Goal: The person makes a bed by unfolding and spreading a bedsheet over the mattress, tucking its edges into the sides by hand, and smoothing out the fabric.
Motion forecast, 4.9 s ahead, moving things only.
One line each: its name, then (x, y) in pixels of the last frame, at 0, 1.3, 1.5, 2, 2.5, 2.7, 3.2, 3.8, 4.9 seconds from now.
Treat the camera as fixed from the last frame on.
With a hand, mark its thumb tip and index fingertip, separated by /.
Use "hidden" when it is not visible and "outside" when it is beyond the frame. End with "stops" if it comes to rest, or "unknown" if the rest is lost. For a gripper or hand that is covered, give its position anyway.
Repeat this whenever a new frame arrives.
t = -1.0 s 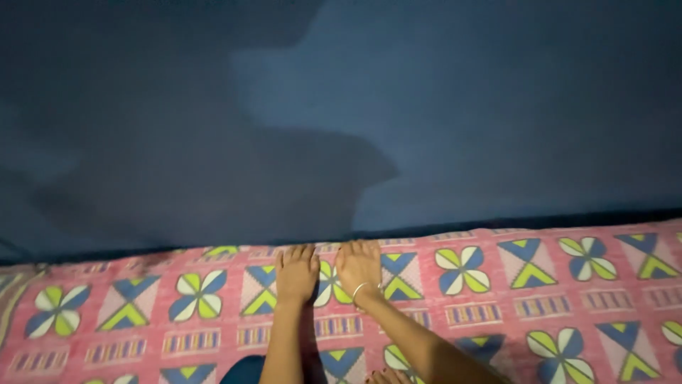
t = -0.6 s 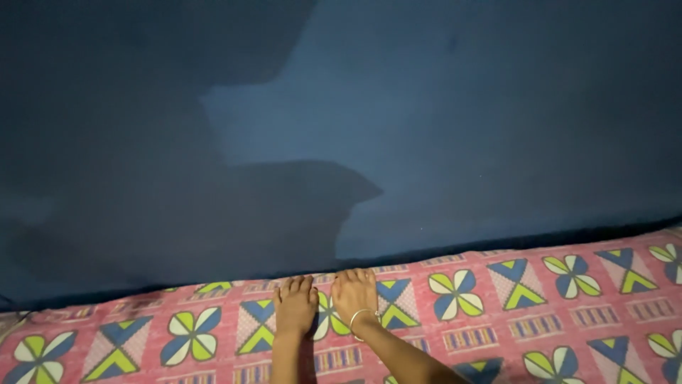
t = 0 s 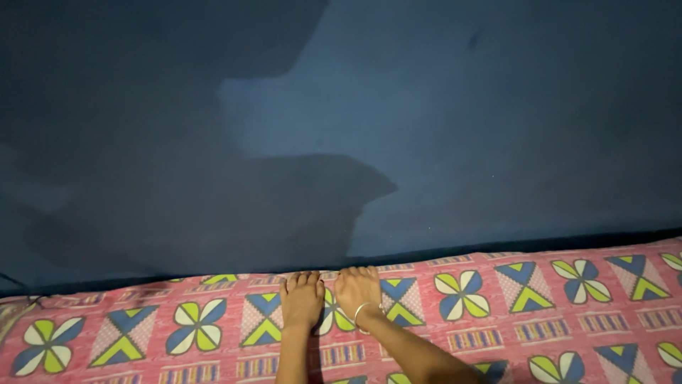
pink patterned bedsheet: (335, 333) (277, 357) (270, 357) (234, 381) outside outside outside outside outside
left hand: (320, 282)/(315, 272) (335, 276)/(329, 281) (344, 268)/(330, 274) (343, 279)/(338, 275) (346, 277)/(343, 265) (304, 285)/(309, 283) (339, 309)/(344, 303) (338, 301)/(325, 290) outside
right hand: (339, 277)/(344, 279) (376, 281)/(378, 286) (377, 272)/(374, 280) (355, 283)/(353, 296) (347, 288)/(343, 302) (347, 289)/(343, 304) (353, 277)/(346, 291) (380, 309)/(376, 294) (300, 333)/(292, 301)

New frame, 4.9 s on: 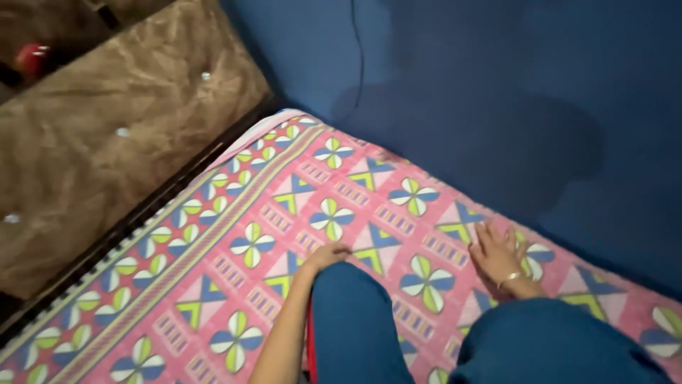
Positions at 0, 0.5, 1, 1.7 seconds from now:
pink patterned bedsheet: (320, 251) (320, 251) (320, 251) (306, 216)
left hand: (347, 257)/(348, 249) (304, 281)/(309, 261) (335, 190)/(346, 181) (367, 137)/(368, 134)
right hand: (469, 249)/(474, 224) (400, 277)/(391, 251) (381, 204)/(382, 179) (381, 156)/(384, 145)

